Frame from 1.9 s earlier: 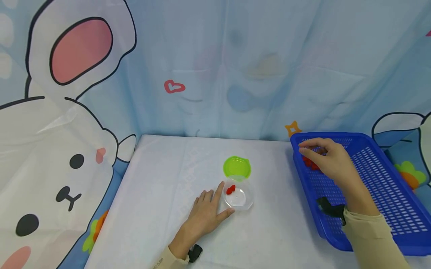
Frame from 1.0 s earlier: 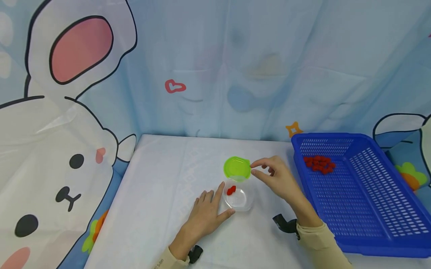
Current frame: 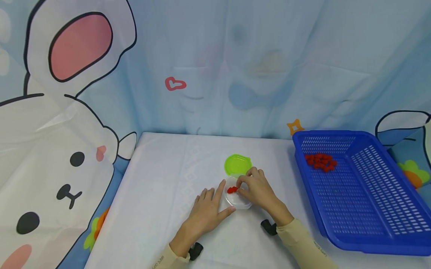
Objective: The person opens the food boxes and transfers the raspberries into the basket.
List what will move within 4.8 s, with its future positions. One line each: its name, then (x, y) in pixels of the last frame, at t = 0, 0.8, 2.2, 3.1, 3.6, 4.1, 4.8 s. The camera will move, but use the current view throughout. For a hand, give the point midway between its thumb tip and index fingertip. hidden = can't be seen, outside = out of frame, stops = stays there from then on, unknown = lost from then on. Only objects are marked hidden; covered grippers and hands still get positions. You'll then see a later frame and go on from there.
red raspberry: (235, 189) (242, 190) (240, 186) (265, 170) (312, 148) (338, 149) (338, 162)
right hand: (250, 188) (252, 188) (251, 183) (278, 168) (323, 147) (347, 145) (351, 159)

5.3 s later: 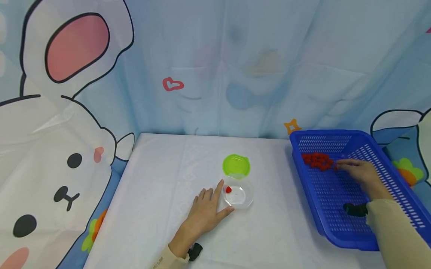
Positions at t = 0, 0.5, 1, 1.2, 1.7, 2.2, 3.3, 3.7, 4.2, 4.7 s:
right hand: (348, 162) (335, 145) (310, 148) (301, 151) (268, 164) (248, 182) (243, 191) stops

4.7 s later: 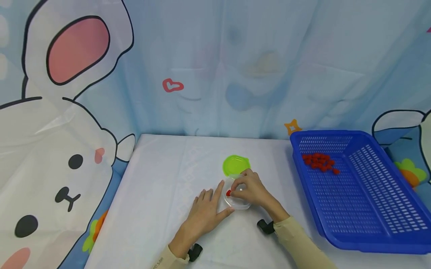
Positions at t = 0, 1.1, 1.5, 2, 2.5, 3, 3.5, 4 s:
red raspberry: (229, 194) (249, 178) (268, 167) (313, 150) (321, 155) (320, 170) stops
right hand: (243, 192) (264, 178) (284, 168) (326, 151) (332, 155) (331, 170) (333, 164) (331, 156)

